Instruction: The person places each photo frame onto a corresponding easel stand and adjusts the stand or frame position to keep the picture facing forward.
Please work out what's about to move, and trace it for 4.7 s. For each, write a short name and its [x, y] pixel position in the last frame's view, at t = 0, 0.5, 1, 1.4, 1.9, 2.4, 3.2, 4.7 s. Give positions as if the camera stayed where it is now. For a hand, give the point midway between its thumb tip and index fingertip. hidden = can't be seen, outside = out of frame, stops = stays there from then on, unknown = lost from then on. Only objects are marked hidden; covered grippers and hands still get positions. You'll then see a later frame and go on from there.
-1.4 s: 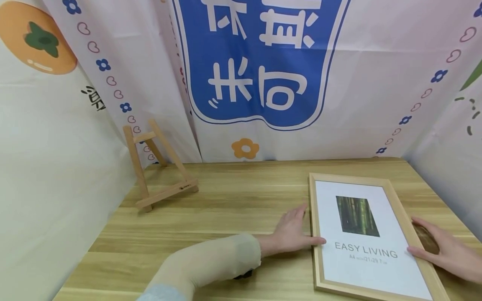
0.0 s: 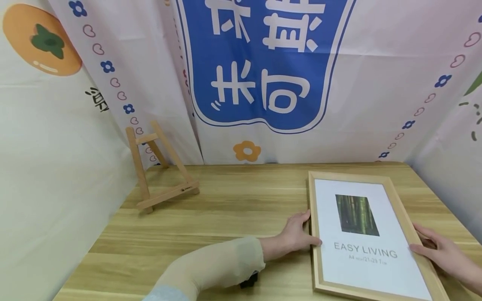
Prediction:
wooden photo frame with forest print: [364, 233] [351, 219] [323, 196] [291, 186] [261, 173] [223, 163] [176, 151] [140, 141]
left hand: [308, 225] [296, 215] [267, 203] [237, 197] [210, 192] [176, 186] [130, 179] [97, 168]
right hand: [403, 233] [391, 216] [363, 194] [334, 187] [303, 173] [265, 161] [218, 146] [191, 148]

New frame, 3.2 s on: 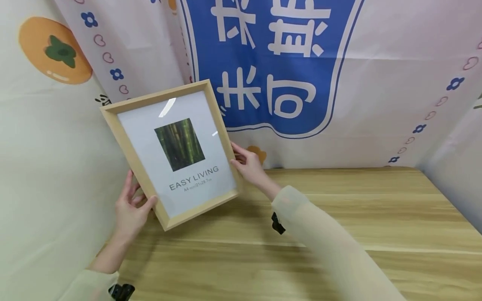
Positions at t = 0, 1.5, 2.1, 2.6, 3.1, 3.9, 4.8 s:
wooden photo frame with forest print: [182, 156] [147, 146] [146, 147] [147, 148] stops
small wooden easel stand: [165, 176] [165, 176] [165, 176] [165, 176] [165, 176] [165, 176] [170, 195]
left hand: [137, 183] [106, 173] [106, 172] [107, 172] [108, 170] [122, 188] [129, 199]
right hand: [223, 151] [197, 153] [194, 155] [195, 157] [194, 158] [195, 170] [195, 173]

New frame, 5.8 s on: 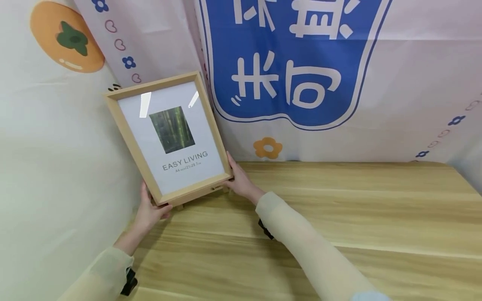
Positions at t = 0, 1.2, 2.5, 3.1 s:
wooden photo frame with forest print: [173, 139] [225, 139] [293, 139] hidden
small wooden easel stand: [196, 196] [243, 198] [297, 208] hidden
left hand: [153, 193] [199, 193] [250, 191] unknown
right hand: [219, 167] [267, 170] [330, 187] unknown

